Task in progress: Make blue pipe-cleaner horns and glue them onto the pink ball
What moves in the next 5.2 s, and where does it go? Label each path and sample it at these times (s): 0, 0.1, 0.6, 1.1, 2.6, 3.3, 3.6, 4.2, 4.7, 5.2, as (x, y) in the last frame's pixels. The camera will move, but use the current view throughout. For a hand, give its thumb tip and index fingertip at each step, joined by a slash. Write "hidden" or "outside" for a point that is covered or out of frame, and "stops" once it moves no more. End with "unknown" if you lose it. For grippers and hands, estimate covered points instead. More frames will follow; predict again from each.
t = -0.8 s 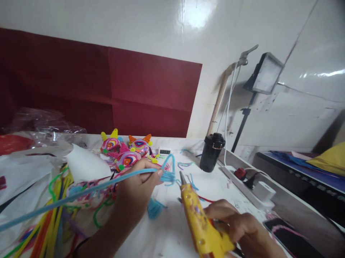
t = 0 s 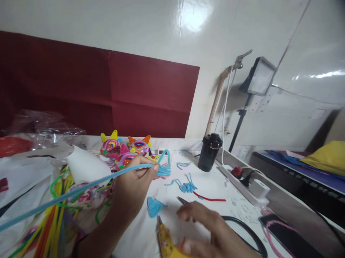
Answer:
yellow hot glue gun: (169, 249) (174, 243) stops
left hand: (159, 165)/(154, 168) (162, 167)/(157, 171) (165, 167)/(159, 170) (165, 165)/(160, 167) (166, 168)/(161, 168) (165, 168)/(160, 169) (165, 170)/(159, 169) (163, 172)/(159, 169) (165, 172)/(161, 169) (165, 168)/(163, 169)
right hand: (183, 229)/(179, 212) (182, 208)/(179, 198) (171, 169)/(174, 180) (173, 166)/(175, 177) (172, 168)/(174, 178) (169, 170)/(173, 178) (167, 170)/(172, 177) (165, 173)/(170, 176) (165, 173)/(169, 177) (168, 173)/(167, 177)

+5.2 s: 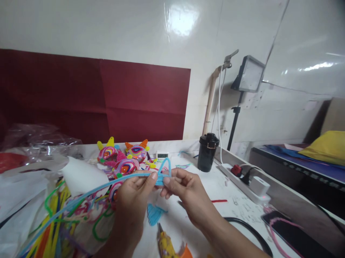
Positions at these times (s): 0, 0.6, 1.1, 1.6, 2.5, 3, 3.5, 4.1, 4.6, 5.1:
long blue pipe cleaner with looped end: (162, 176) (162, 176) (163, 176) (163, 176) (163, 177) (164, 177) (167, 181) (172, 192) (175, 208) (174, 207)
left hand: (160, 174)/(159, 175) (162, 173)/(163, 177) (161, 174)/(161, 176) (161, 175)/(159, 175) (158, 173)/(157, 188) (159, 174)/(155, 190) (164, 178)/(165, 196) (169, 188)/(173, 206) (180, 209)/(174, 204) (181, 202)/(170, 201)
right hand: (161, 179)/(162, 184) (162, 176)/(162, 184) (162, 177)/(163, 181) (162, 174)/(166, 182) (163, 174)/(167, 183) (164, 174)/(167, 184) (169, 180)/(170, 184) (174, 192)/(172, 190) (178, 214)/(178, 209) (177, 214)/(177, 207)

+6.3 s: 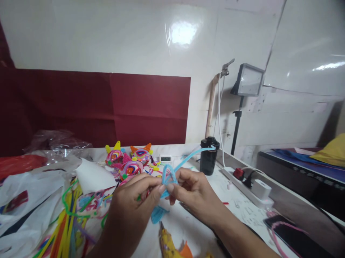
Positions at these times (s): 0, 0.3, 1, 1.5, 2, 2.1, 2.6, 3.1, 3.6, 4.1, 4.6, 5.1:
left hand: (161, 186)/(164, 192) (161, 185)/(164, 190) (156, 181)/(160, 185) (158, 181)/(160, 185) (160, 181)/(162, 181) (161, 181)/(163, 181) (161, 185)/(163, 181) (161, 183)/(162, 179) (163, 181)/(161, 177) (162, 179)/(162, 181) (162, 180)/(161, 186) (161, 179)/(160, 184)
right hand: (165, 186)/(169, 193) (164, 185)/(174, 194) (162, 186)/(166, 189) (163, 186)/(171, 191) (163, 184)/(168, 188) (163, 184)/(169, 187) (164, 185)/(165, 189) (165, 178)/(170, 184) (164, 180)/(171, 186) (163, 182)/(172, 187) (167, 179)/(174, 189) (175, 176)/(170, 177)

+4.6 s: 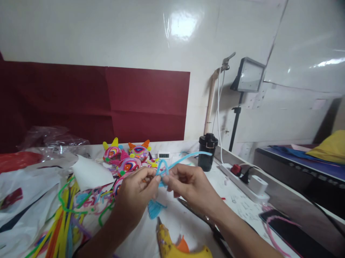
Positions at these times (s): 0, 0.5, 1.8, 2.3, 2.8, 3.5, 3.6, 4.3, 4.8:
left hand: (159, 177)/(158, 183) (157, 176)/(157, 180) (158, 178)/(159, 183) (158, 181)/(162, 181) (157, 179)/(156, 187) (158, 179)/(159, 185) (158, 179)/(158, 186) (160, 181)/(157, 190) (160, 181)/(159, 186)
right hand: (164, 176)/(171, 185) (172, 173)/(167, 174) (174, 178)/(171, 184) (173, 179)/(172, 189) (172, 180)/(164, 189) (168, 181)/(163, 183) (168, 181)/(163, 183) (166, 184)/(166, 184) (166, 180)/(165, 184)

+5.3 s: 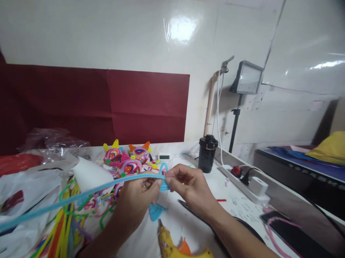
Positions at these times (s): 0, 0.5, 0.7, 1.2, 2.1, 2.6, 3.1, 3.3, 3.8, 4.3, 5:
left hand: (160, 180)/(154, 195) (161, 181)/(158, 190) (162, 183)/(159, 192) (162, 180)/(161, 189) (159, 170)/(156, 184) (162, 173)/(159, 183) (159, 171)/(158, 179) (160, 172)/(155, 186) (163, 174)/(160, 184) (164, 175)/(161, 183) (165, 177)/(162, 188)
right hand: (165, 179)/(167, 181) (164, 181)/(175, 170) (166, 182)/(177, 171) (164, 183)/(174, 170) (165, 179)/(173, 170) (165, 181)/(173, 170) (169, 173)/(170, 171) (167, 175)/(170, 182) (164, 179)/(166, 180) (165, 178)/(167, 181) (165, 183)/(166, 184)

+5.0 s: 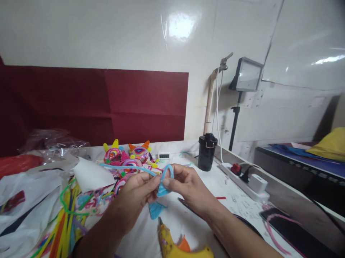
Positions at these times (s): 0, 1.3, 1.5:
left hand: (163, 176)/(160, 187) (158, 180)/(163, 180) (157, 178)/(161, 180)

